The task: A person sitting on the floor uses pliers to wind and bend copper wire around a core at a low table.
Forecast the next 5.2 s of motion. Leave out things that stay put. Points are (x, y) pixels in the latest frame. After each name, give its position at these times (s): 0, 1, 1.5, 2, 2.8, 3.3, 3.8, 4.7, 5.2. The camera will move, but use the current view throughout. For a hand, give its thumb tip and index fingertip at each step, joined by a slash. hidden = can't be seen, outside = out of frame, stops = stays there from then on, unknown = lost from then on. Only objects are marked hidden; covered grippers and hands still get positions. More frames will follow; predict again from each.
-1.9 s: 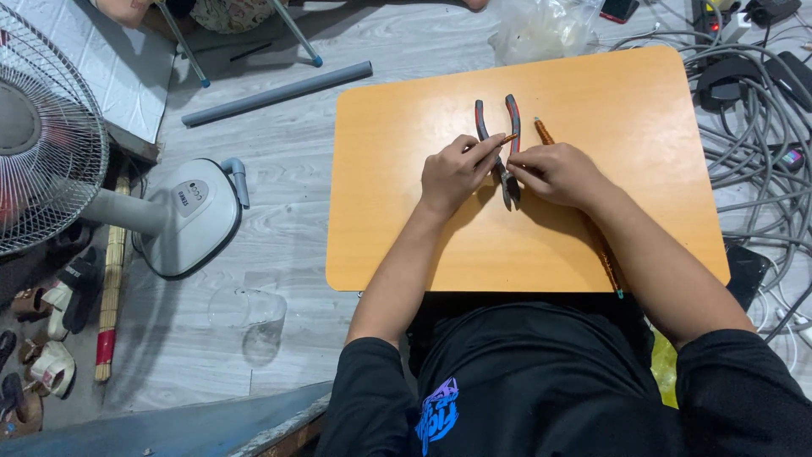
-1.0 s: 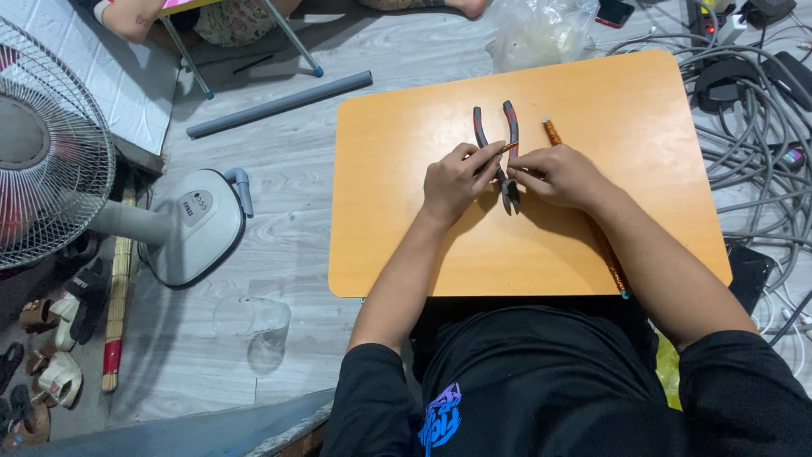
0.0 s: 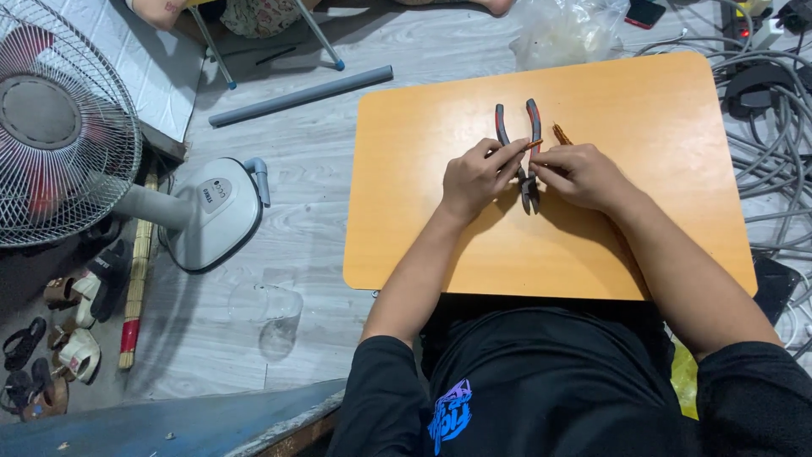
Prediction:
small dark core with copper-wound tip: (510, 157) (511, 182) (515, 181) (507, 162) (511, 178) (509, 170) (506, 173) (505, 162) (510, 176)
left hand: (521, 155)/(527, 143) (532, 182)/(523, 173) (533, 180)/(525, 173) (520, 158)/(524, 147) (531, 178)/(529, 171) (530, 166)/(527, 161) (524, 170)/(530, 160) (520, 159)/(527, 146) (531, 171)/(535, 160)

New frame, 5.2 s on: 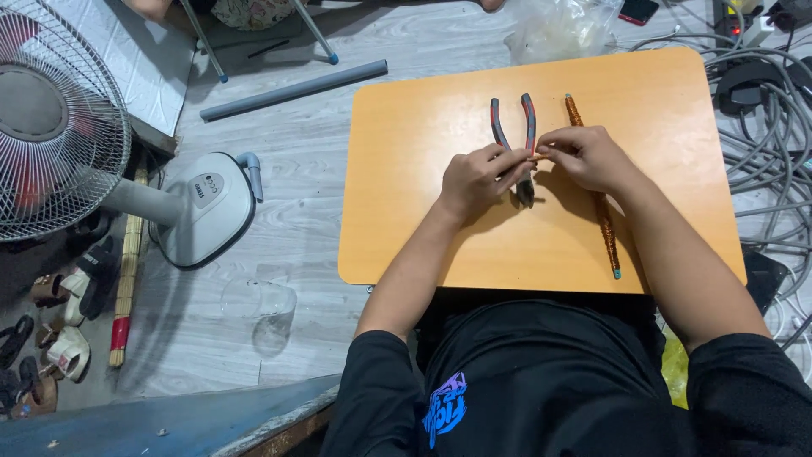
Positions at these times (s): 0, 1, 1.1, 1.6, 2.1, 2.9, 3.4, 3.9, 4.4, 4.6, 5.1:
small dark core with copper-wound tip: (506, 169) (499, 156) (501, 159) (506, 161) (511, 175) (502, 169) (504, 155) (509, 179) (498, 154) (502, 162) (505, 174)
left hand: (527, 165)/(532, 153) (515, 151)/(517, 140) (517, 155)/(519, 145) (525, 158)/(528, 147) (530, 173)/(533, 163) (521, 166)/(525, 155) (520, 152)/(519, 138) (529, 182)/(527, 171) (514, 149)/(517, 136) (519, 157)/(525, 145) (528, 174)/(524, 165)
right hand: (545, 154)/(538, 149) (535, 166)/(529, 163) (537, 165)/(531, 162) (540, 158)/(531, 156) (541, 153)/(536, 151) (537, 156)/(532, 152) (533, 165)/(524, 162) (540, 155)/(530, 155) (529, 165)/(519, 158) (537, 162)/(528, 158) (536, 157)/(533, 156)

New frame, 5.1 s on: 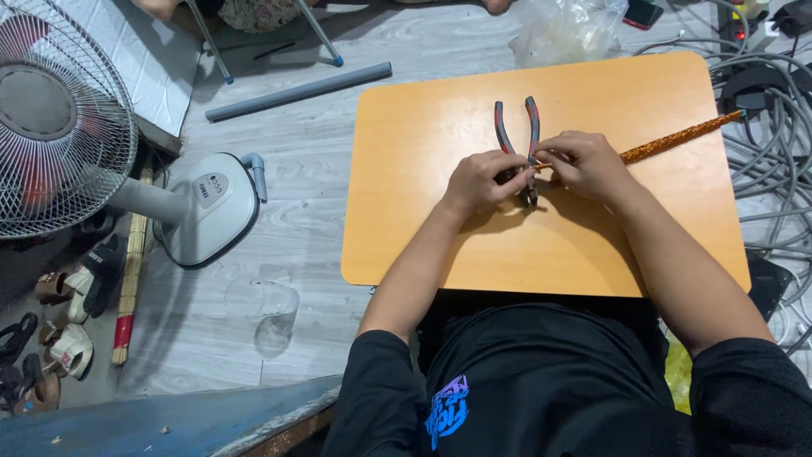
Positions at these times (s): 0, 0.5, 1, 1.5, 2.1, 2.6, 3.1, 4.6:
small dark core with copper-wound tip: (507, 174) (501, 153) (508, 174) (499, 155) (504, 169) (499, 158) (505, 171) (505, 176)
left hand: (530, 174)/(527, 165) (516, 147)/(515, 136) (525, 172)/(533, 161) (513, 150)/(519, 135) (523, 167)/(528, 155) (514, 151)/(519, 137) (521, 171)/(527, 156) (524, 178)/(524, 168)

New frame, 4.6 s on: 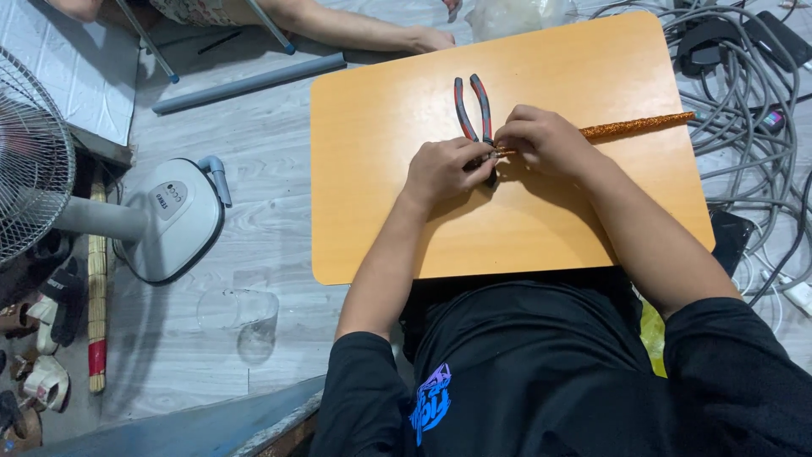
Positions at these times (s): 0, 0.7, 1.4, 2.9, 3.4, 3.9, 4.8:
long rod wound with copper wire: (591, 133) (578, 147) (568, 138) (574, 135) (573, 135) (573, 132) (578, 117)
small dark core with copper-wound tip: (472, 160) (463, 138) (454, 134) (462, 134) stops
pliers with red and gray handles: (480, 131) (464, 118) (462, 130) stops
left hand: (491, 160)/(490, 150) (480, 130)/(482, 116) (470, 123)/(468, 106) (475, 132)/(471, 112) (474, 131)/(475, 106) (476, 130)/(479, 104) (472, 129)/(479, 111)

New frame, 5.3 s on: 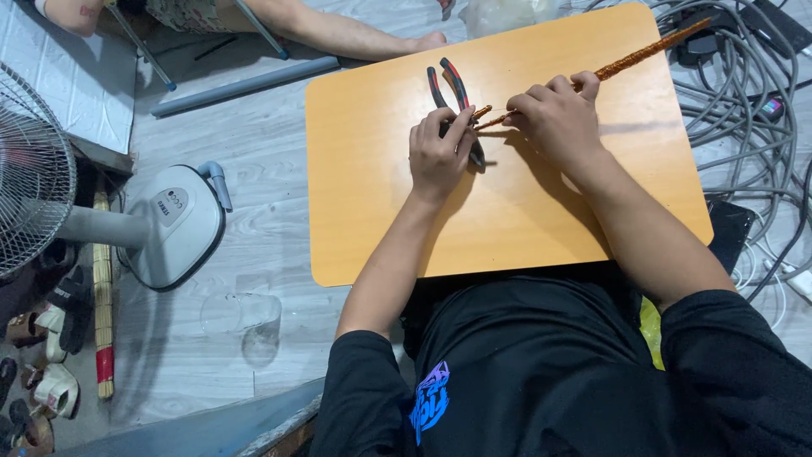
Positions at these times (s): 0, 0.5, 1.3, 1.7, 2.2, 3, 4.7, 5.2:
long rod wound with copper wire: (594, 76) (600, 117) (579, 120) (567, 125) (573, 120) (566, 119) hidden (696, 63)
small dark core with copper-wound tip: (457, 131) (456, 133) (449, 133) (444, 131) (440, 145) (427, 138) (436, 142) (436, 135)
left hand: (469, 128)/(470, 108) (467, 129)/(470, 110) (464, 126)/(460, 109) (439, 116)/(447, 107) (425, 107)/(437, 107) (406, 103)/(417, 103) (424, 105)/(435, 105) (417, 89)/(433, 90)
right hand: (507, 116)/(515, 107) (525, 118)/(525, 107) (526, 97)/(529, 70) (513, 107)/(528, 102) (518, 117)/(523, 101) (517, 107)/(527, 94) unknown

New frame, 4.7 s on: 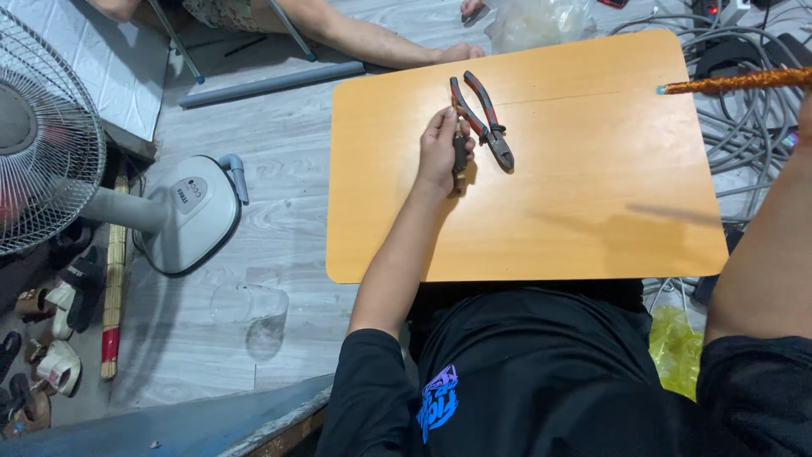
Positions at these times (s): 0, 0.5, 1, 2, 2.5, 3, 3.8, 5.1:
long rod wound with copper wire: hidden (725, 87) (658, 126) (695, 162) outside outside hidden (608, 92)
small dark core with copper-wound tip: (458, 147) (460, 139) (421, 152) (373, 146) (348, 153) (303, 164) (289, 167) (394, 148)
left hand: (449, 109)/(460, 110) (446, 92)/(461, 95) (405, 101)/(425, 104) (351, 113)/(360, 113) (321, 123)/(336, 126) (271, 145)/(279, 145) (244, 149)/(251, 147) (369, 114)/(380, 112)

